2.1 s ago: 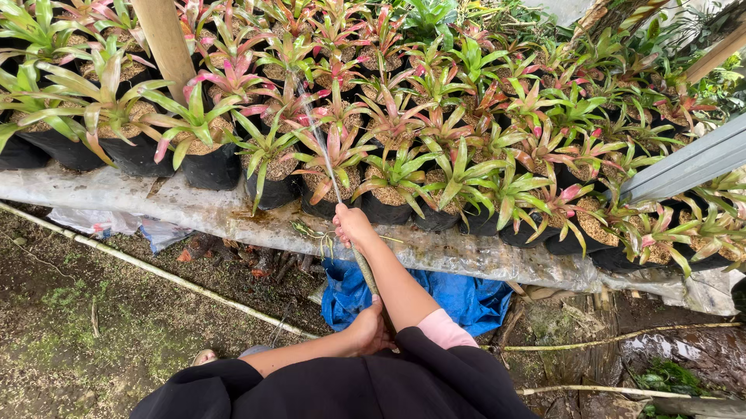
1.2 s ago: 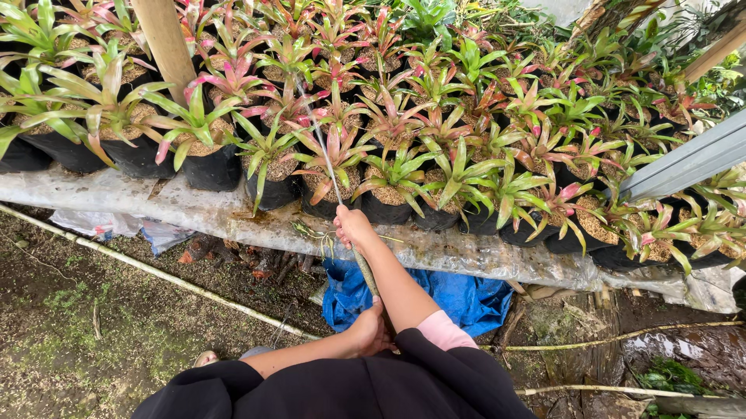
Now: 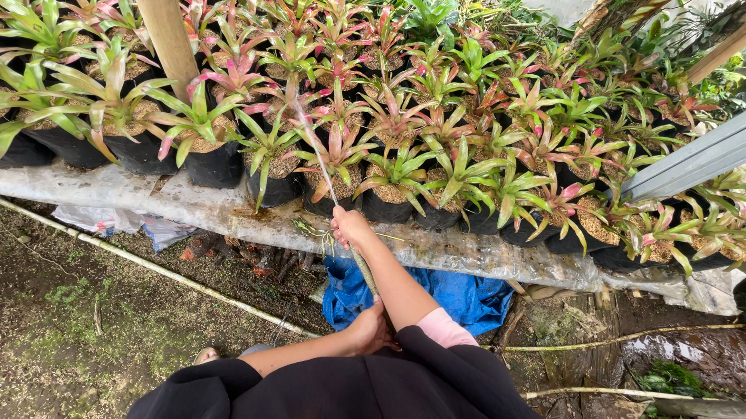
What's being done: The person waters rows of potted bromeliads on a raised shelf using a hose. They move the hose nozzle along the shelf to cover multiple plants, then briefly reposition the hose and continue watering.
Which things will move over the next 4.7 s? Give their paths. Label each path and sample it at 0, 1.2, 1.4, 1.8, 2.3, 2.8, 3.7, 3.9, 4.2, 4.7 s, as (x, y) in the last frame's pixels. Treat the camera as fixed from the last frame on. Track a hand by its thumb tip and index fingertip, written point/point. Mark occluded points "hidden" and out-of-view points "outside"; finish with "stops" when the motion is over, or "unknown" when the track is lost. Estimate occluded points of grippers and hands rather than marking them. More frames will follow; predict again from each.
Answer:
green garden hose: (366, 274) (355, 275) (357, 274) (358, 272) (356, 272) (355, 274) (349, 279) (342, 278) (330, 281) (413, 372)
left hand: (379, 294)/(406, 310) (370, 296)/(393, 307) (369, 293)/(391, 311) (373, 294)/(401, 309) (370, 294)/(399, 308) (370, 295)/(399, 310) (368, 298)/(399, 310) (363, 298)/(392, 303) (361, 302)/(382, 306) (351, 302)/(368, 311)
right hand: (335, 212)/(338, 227) (323, 218)/(326, 232) (325, 216)/(329, 229) (328, 215)/(331, 229) (326, 214)/(330, 229) (326, 217)/(330, 231) (312, 228)/(316, 241) (306, 226)/(310, 240) (293, 227)/(297, 245) (301, 218)/(304, 240)

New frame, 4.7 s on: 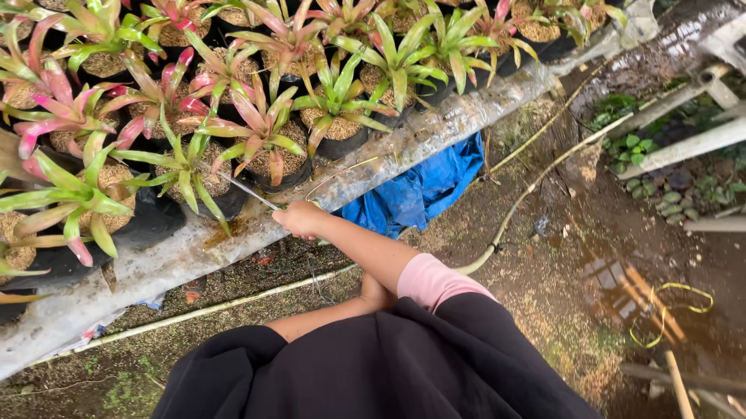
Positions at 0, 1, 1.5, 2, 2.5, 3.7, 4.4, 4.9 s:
green garden hose: (470, 268) (436, 280) (431, 277) (427, 269) (419, 277) stops
left hand: (379, 252)/(397, 247) (365, 262)/(377, 262) (358, 260)/(371, 260) (352, 251)/(362, 250) (345, 259)/(363, 262) (346, 261)/(356, 259) stops
right hand: (275, 214)/(294, 231) (273, 217)/(295, 227) (266, 213)/(288, 226) (254, 208)/(278, 227) (250, 212)/(271, 231) (254, 211)/(274, 230) (251, 212)/(272, 232) (249, 219)/(270, 238)

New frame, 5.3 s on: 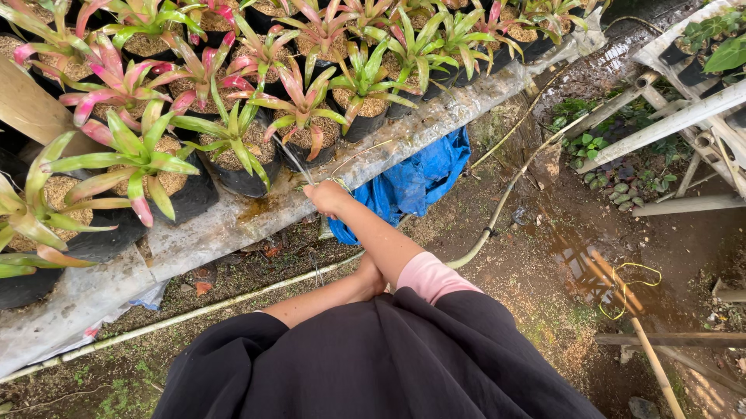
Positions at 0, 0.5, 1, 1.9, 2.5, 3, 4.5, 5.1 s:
green garden hose: (464, 260) (484, 268) (497, 262) (511, 263) (501, 255) (505, 259) (500, 248) (493, 242)
left hand: (388, 240)/(400, 240) (406, 239)/(418, 243) (418, 234)/(430, 239) (441, 232)/(453, 239) (423, 227)/(434, 233) (439, 224)/(450, 236) (433, 223)/(442, 230) (429, 217)/(438, 222)
right hand: (305, 186)/(322, 209) (336, 182)/(348, 204) (349, 176)/(359, 197) (396, 158)/(399, 180) (365, 157)/(373, 180) (394, 151)/(396, 169) (370, 153)/(379, 176) (385, 139)/(385, 160)

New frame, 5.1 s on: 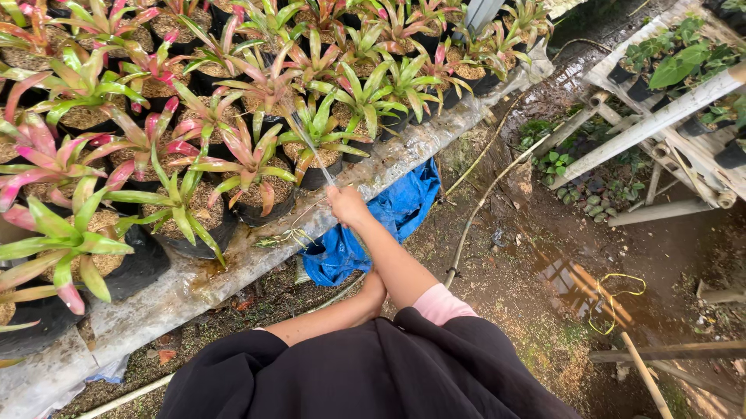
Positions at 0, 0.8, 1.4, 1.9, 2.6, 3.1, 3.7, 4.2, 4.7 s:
green garden hose: (450, 278) (362, 231) (360, 284) (309, 296) (197, 365) (286, 340) (318, 340) (257, 264) (226, 260)
left hand: (384, 259)/(396, 261) (373, 246)/(388, 257) (316, 238)/(337, 256) (232, 223)/(263, 243) (68, 231)/(142, 239) (250, 282)/(273, 304) (298, 293)/(316, 310) (262, 286)/(280, 302) (230, 280)/(251, 295)
right hand: (329, 187)/(332, 207) (350, 178)/(339, 200) (419, 277)/(415, 272) (371, 300)/(367, 293) (255, 388)/(251, 374) (327, 377)/(327, 370) (324, 250)/(304, 257) (222, 171)/(227, 199) (189, 176)/(193, 199)

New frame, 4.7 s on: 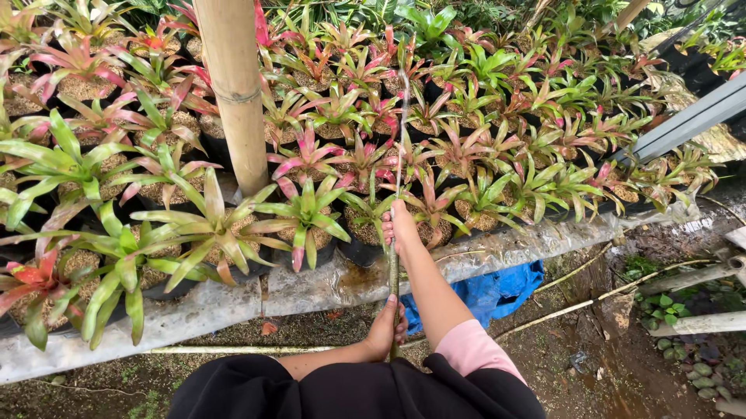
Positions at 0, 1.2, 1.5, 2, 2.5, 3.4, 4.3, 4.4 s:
green garden hose: (394, 277) (387, 287) (385, 285) (387, 283) (377, 285) (374, 286) stops
left hand: (391, 295)/(400, 315) (390, 308)/(403, 326) (388, 307)/(402, 326) (390, 305)/(404, 324) (383, 305)/(397, 323) (379, 306)/(396, 323) stops
right hand: (394, 200)/(390, 218) (363, 214)/(367, 230) (362, 214)/(366, 231) (364, 212)/(368, 229) (349, 212)/(353, 231) (338, 217)/(344, 234) stops

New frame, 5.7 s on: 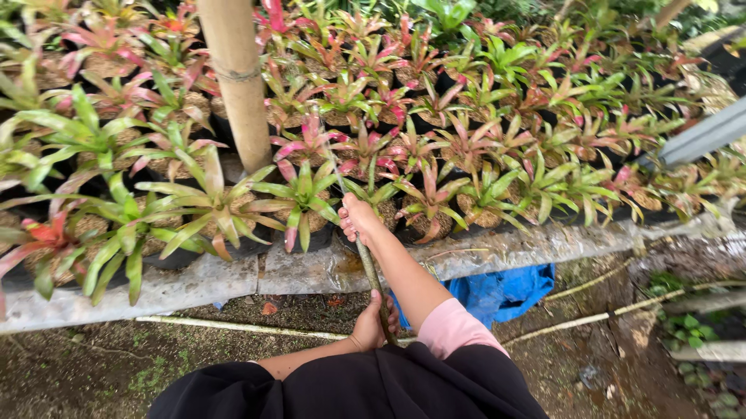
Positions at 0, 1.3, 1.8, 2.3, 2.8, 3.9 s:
green garden hose: (369, 269) (369, 281) (366, 286) (363, 291) (359, 303) (357, 307)
left hand: (373, 289)/(388, 307) (374, 301)/(388, 319) (374, 306)/(388, 324) (371, 311)/(386, 329) (367, 322)/(384, 339) (366, 327)/(382, 343)
right hand: (343, 199)/(348, 213) (342, 215)/(347, 229) (335, 223)/(341, 237) (332, 229)/(339, 243) (328, 243)/(334, 256) (326, 251)/(331, 263)

